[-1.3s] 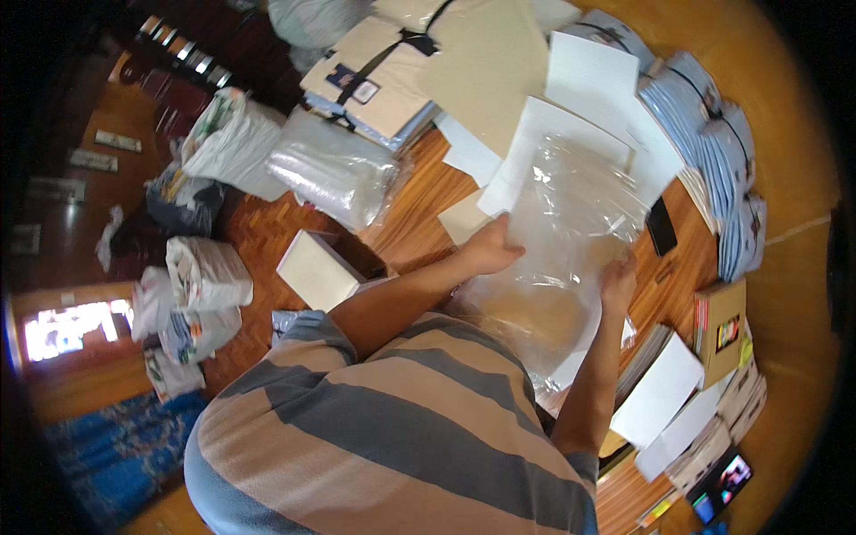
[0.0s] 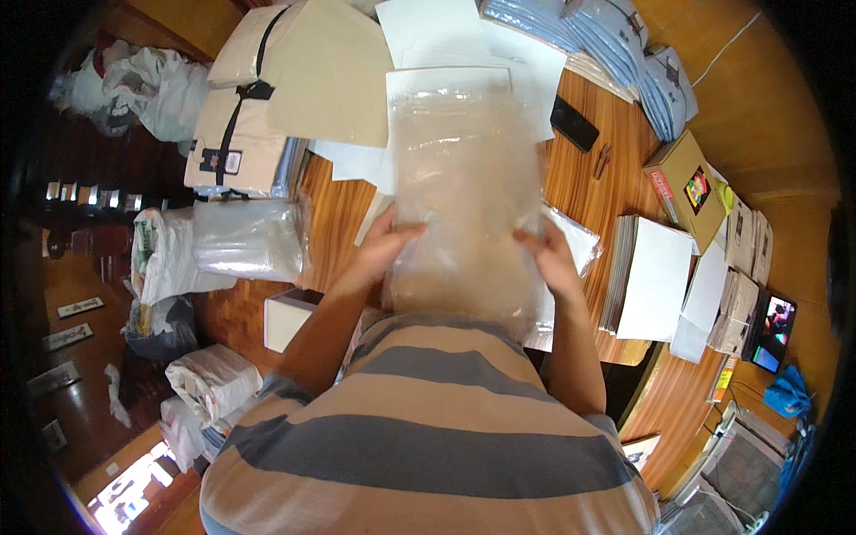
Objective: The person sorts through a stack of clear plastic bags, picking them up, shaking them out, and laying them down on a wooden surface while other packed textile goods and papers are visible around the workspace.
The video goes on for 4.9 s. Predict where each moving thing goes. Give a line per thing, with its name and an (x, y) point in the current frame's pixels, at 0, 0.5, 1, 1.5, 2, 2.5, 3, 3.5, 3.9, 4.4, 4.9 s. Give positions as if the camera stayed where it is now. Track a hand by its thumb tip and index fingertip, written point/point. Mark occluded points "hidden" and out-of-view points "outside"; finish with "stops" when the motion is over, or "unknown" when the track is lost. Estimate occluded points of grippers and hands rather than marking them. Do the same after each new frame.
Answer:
stack of clear plastic bags: (464, 214) (463, 211) (446, 211) (448, 207) (436, 221) (458, 213) (460, 188) (460, 200) (461, 199) (454, 203) (456, 207)
left hand: (427, 228)/(424, 210) (415, 221)/(413, 209) (406, 229)/(405, 214) (405, 210)/(411, 191) (406, 205)/(407, 192) (433, 182)/(440, 167) (422, 184)/(422, 171) (416, 191)/(403, 169) (413, 189)/(401, 167) (408, 224)/(401, 204) (409, 209)/(393, 181)
right hand: (515, 237)/(516, 219) (513, 248)/(511, 227) (498, 203)/(502, 200) (537, 182)/(570, 164) (488, 180)/(512, 157) (521, 185)/(534, 171) (493, 160)/(500, 131) (514, 207)/(536, 192) (510, 189)/(531, 178) (506, 184)/(523, 177) (501, 232)/(514, 226)

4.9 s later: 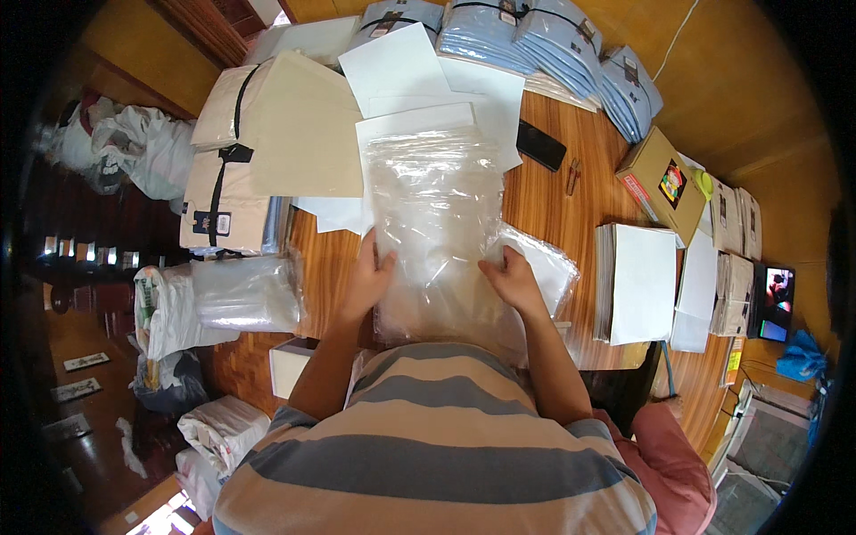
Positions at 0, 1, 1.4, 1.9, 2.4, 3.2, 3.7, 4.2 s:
stack of clear plastic bags: (436, 243) (442, 238) (440, 239) (426, 231) (398, 245) (398, 247) (396, 244) (406, 250)
clear plastic bag: hidden hidden hidden (585, 287) (585, 287) (572, 305) (587, 307) (574, 160)
left hand: (393, 251)/(374, 227) (448, 177)/(448, 152) (384, 163)/(368, 144) (381, 248)/(377, 234) (362, 254)/(360, 246) (361, 253)/(360, 245) (361, 254)/(360, 247) (368, 256)/(367, 248)
right hand: (483, 261)/(495, 254) (475, 200)/(487, 190) (480, 197)/(489, 180) (465, 189)/(478, 169) (542, 299)/(558, 299) (517, 295)/(521, 300) (542, 304)/(542, 309) (593, 93)/(588, 111)

